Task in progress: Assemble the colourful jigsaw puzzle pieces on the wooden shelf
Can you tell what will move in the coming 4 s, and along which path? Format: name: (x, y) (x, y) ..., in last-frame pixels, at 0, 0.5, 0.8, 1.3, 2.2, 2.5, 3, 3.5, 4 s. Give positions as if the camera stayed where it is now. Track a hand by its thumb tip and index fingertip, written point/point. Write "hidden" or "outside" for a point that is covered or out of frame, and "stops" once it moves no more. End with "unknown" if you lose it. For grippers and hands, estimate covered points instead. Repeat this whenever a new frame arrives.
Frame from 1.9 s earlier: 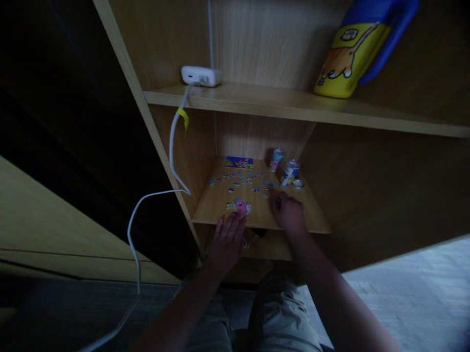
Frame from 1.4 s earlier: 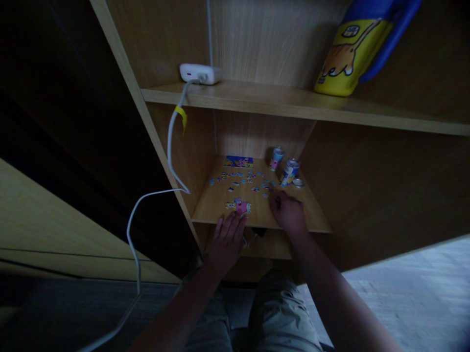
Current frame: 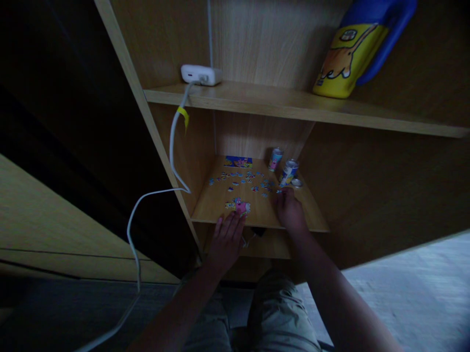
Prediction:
small colourful jigsaw piece: (280, 192) (276, 193) (274, 194) (270, 196) (256, 209) (249, 212) (250, 211) (252, 209) (263, 202)
right hand: (280, 196)/(280, 192) (276, 199)/(275, 200) (276, 199)/(275, 200) (272, 199)/(270, 197) (259, 211)/(257, 211) (253, 213)/(250, 213) (251, 213)/(248, 213) (255, 209)/(254, 210) (263, 202)/(264, 204)

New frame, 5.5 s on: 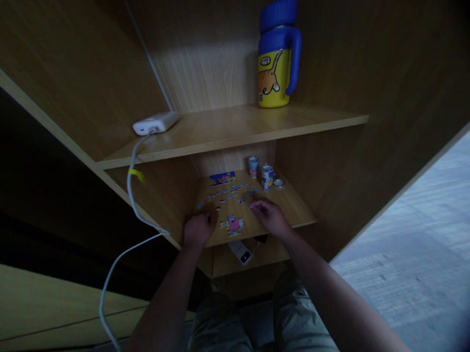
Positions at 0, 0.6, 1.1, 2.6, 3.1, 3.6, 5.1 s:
small colourful jigsaw piece: (250, 205) (260, 200) hidden hidden hidden hidden hidden
right hand: (252, 208)/(250, 208) (263, 202)/(261, 202) (287, 205)/(282, 204) (270, 200)/(272, 204) (275, 197)/(272, 197) stops

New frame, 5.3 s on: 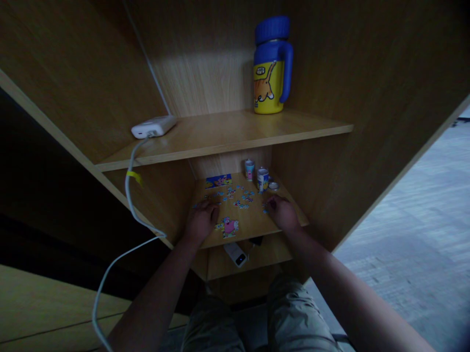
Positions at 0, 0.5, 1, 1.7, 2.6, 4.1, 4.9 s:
small blue patterned jigsaw piece: hidden hidden (223, 200) (228, 206) (235, 217) hidden hidden
left hand: (217, 209)/(218, 210) (227, 206)/(232, 201) (222, 201)/(226, 201) (228, 207)/(228, 207) (236, 219)/(236, 219) (231, 215)/(236, 217) (233, 224)/(238, 224)

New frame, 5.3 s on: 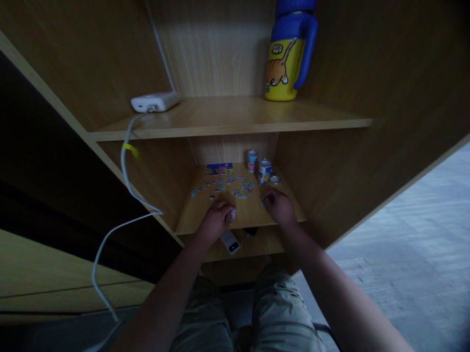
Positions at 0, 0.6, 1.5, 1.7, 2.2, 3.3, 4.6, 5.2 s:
right hand: (267, 197)/(265, 197) (266, 197)/(264, 198) (234, 209)/(234, 209) stops

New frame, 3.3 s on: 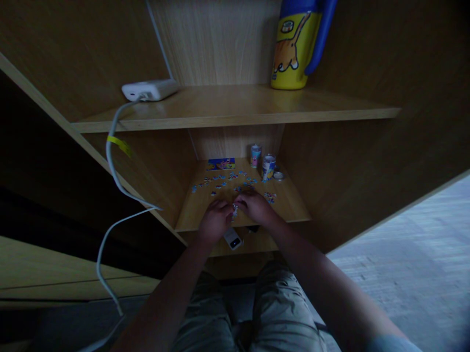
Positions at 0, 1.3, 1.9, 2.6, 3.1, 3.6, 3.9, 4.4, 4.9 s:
right hand: (237, 204)/(235, 206) (238, 202)/(235, 203) (237, 203)/(234, 205) (241, 202)/(238, 201) (242, 204)/(239, 205) (241, 206)/(240, 207) (240, 207)/(241, 209) (261, 233)/(254, 226) (297, 274)/(284, 272)

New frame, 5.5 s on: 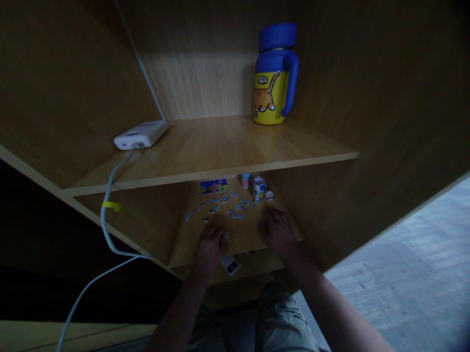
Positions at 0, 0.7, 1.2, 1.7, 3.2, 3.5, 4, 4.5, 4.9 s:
right hand: (262, 223)/(264, 211) (264, 223)/(262, 213) (263, 222)/(269, 204) (264, 223)/(263, 215) (227, 208)/(223, 202) (231, 208)/(228, 207) (228, 206)/(227, 198) (268, 227)/(267, 229) (268, 225)/(271, 231)

